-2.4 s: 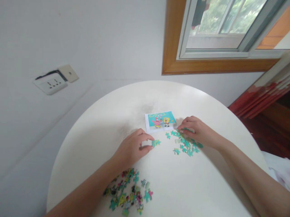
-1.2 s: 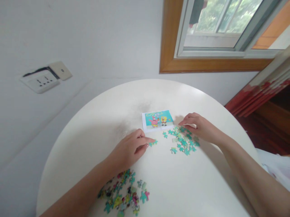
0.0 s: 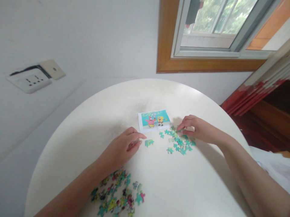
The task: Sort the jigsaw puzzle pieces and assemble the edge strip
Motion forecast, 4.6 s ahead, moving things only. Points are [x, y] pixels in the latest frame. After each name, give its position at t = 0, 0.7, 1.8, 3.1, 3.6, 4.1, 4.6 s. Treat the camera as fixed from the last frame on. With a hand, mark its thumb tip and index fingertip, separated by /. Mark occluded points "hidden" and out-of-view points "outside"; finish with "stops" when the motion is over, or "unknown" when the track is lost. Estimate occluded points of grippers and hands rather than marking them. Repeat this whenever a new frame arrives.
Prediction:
right hand: [182, 131]/[177, 132] [195, 132]/[190, 134] [185, 143]/[183, 143] [186, 128]/[180, 129] [176, 134]/[172, 132] [176, 134]/[170, 132] [178, 132]/[172, 133]

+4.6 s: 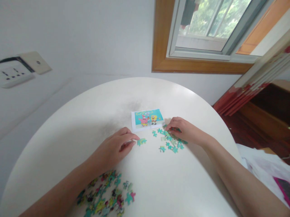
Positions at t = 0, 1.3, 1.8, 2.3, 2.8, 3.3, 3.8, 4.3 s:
green puzzle edge piece: hidden [166, 132] [165, 126] [159, 131] [157, 134] [152, 137] [151, 134] [151, 139]
right hand: [171, 131]/[165, 132] [170, 134]/[166, 133] [169, 129]/[164, 128] [160, 134]/[157, 129] [157, 137]/[158, 134] [153, 135]/[153, 135] [152, 136]/[153, 135] [154, 139]/[156, 140]

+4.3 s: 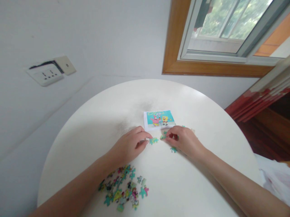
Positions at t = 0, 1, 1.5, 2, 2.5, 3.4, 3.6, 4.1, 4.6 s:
right hand: [166, 139]/[168, 140] [162, 142]/[163, 141] [162, 141]/[162, 142] [164, 139]/[162, 142] [164, 140]/[161, 142] [162, 143]/[161, 139] [162, 143]/[161, 139] [161, 143]/[160, 139] [164, 141]/[162, 138]

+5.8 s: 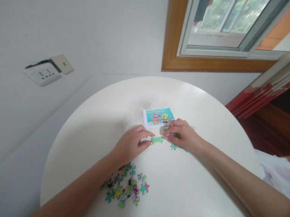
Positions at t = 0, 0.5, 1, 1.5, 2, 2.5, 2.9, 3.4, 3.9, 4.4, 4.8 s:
green puzzle edge piece: hidden hidden hidden hidden hidden hidden hidden [179, 134] [180, 135] [171, 128] [170, 130]
left hand: [149, 142]/[153, 137] [150, 142]/[153, 138] [148, 139]/[153, 137] [145, 136]/[152, 134] [145, 136]/[153, 136] [149, 142]/[156, 137] stops
right hand: [166, 138]/[163, 136] [164, 140]/[161, 137] [167, 134]/[163, 133] [183, 120]/[179, 122] [182, 122]/[179, 125] [183, 128]/[177, 129] [186, 130]/[181, 132] [180, 137]/[178, 135] [182, 138]/[180, 137] [177, 131]/[171, 130] [176, 132]/[168, 131]

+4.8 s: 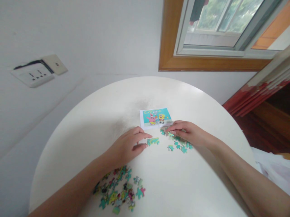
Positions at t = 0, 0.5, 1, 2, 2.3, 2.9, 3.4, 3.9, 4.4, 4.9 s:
green puzzle edge piece: [166, 131] [165, 130] [166, 131] [162, 140] stops
right hand: [173, 133]/[165, 132] [172, 133]/[165, 131] [170, 133]/[166, 132] [162, 137]/[159, 139] [167, 135]/[162, 136] [170, 142]/[164, 143] [177, 127]/[168, 127] [183, 124]/[175, 124] [181, 125]/[174, 125] [183, 127]/[175, 126]

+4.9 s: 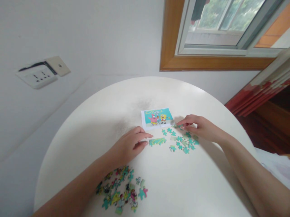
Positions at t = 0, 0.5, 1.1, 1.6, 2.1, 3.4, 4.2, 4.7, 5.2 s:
teal and pale green puzzle piece: [173, 148] [173, 148] [173, 148] [173, 148] [173, 144] [168, 138] [169, 140] [169, 140] [183, 130]
right hand: [185, 127]/[177, 126] [184, 133]/[179, 134] [178, 141]/[171, 138] [178, 143]/[174, 141] [177, 145]/[174, 143] [171, 139]/[169, 136] [173, 142]/[172, 139] [173, 142]/[172, 140] [184, 132]/[184, 134]

